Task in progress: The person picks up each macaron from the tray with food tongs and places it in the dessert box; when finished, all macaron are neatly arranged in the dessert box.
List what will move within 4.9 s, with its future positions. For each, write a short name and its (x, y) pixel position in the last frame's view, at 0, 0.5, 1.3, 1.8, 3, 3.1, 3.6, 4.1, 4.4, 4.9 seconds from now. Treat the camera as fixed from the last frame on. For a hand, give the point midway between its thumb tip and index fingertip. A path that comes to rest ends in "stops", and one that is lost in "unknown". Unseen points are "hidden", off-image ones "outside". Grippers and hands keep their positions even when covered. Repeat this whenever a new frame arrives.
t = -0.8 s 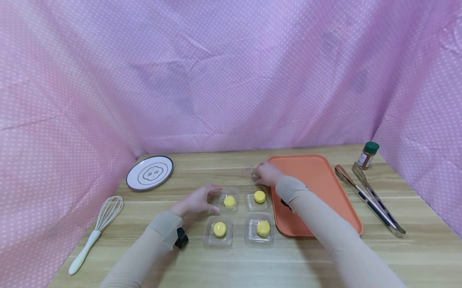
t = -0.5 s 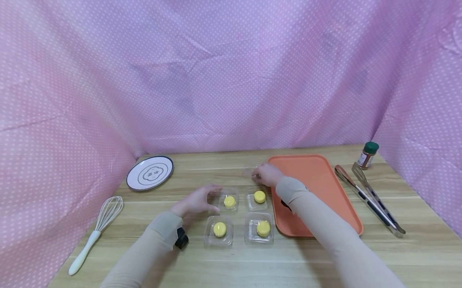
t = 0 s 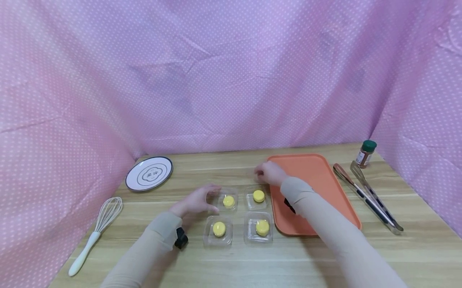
clear plastic dessert box lid: (252, 174) (253, 172) (256, 170) (251, 172) (248, 179) (248, 179) (251, 182) (255, 187) (256, 190) (257, 194)
left hand: (218, 201) (218, 201) (223, 181) (235, 177) (243, 184) (243, 183) (245, 185) (247, 188) (248, 191) (250, 201)
right hand: (256, 176) (257, 171) (263, 166) (260, 168) (257, 172) (257, 172) (257, 185) (259, 188) (258, 191) (258, 198)

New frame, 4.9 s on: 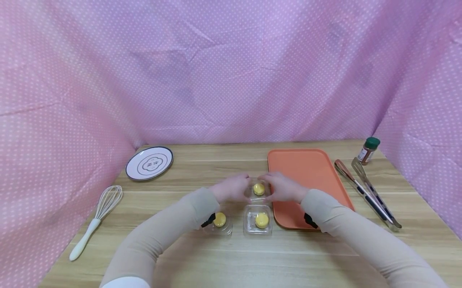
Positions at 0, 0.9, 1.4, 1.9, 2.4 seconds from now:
left hand: (251, 195) (249, 193) (249, 192) (249, 192) (246, 184)

